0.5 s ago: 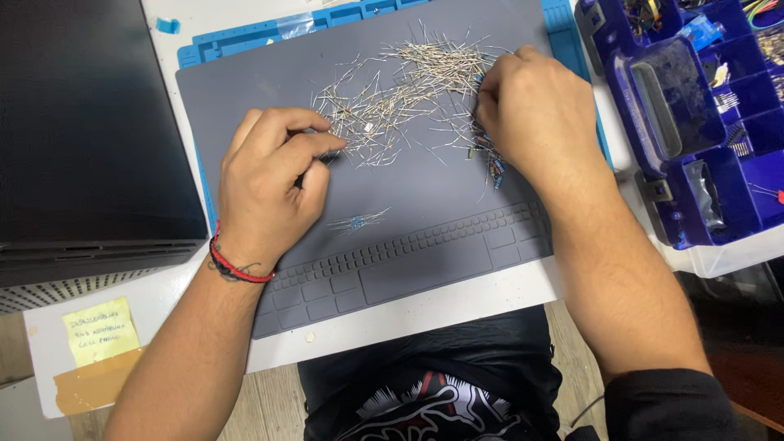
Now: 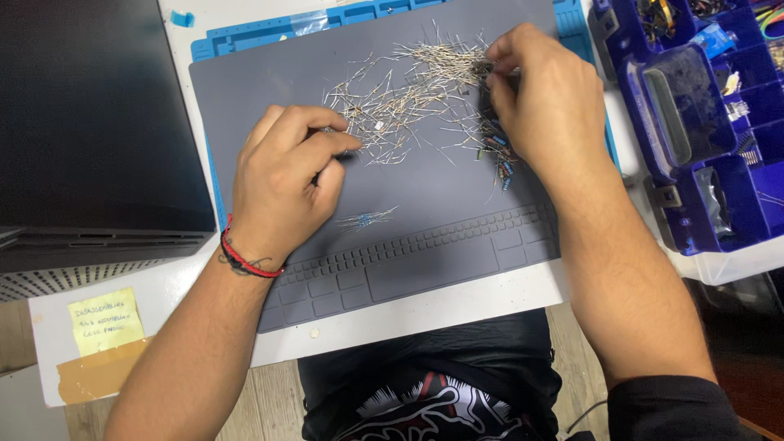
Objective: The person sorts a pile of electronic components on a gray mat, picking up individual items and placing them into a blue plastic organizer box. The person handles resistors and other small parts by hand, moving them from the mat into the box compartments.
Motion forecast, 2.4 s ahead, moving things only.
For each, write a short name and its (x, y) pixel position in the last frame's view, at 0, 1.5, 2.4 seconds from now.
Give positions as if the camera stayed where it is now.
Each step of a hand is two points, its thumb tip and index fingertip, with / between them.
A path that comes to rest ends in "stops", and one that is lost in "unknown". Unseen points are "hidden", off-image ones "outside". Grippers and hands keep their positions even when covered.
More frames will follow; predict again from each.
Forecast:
small blue resistor: (486, 67) (385, 157) (383, 154)
left hand: (318, 149)/(356, 146) (376, 158)/(376, 161) (372, 153)/(370, 156)
right hand: (498, 81)/(496, 58) (389, 149)/(400, 148) (393, 144)/(399, 146)

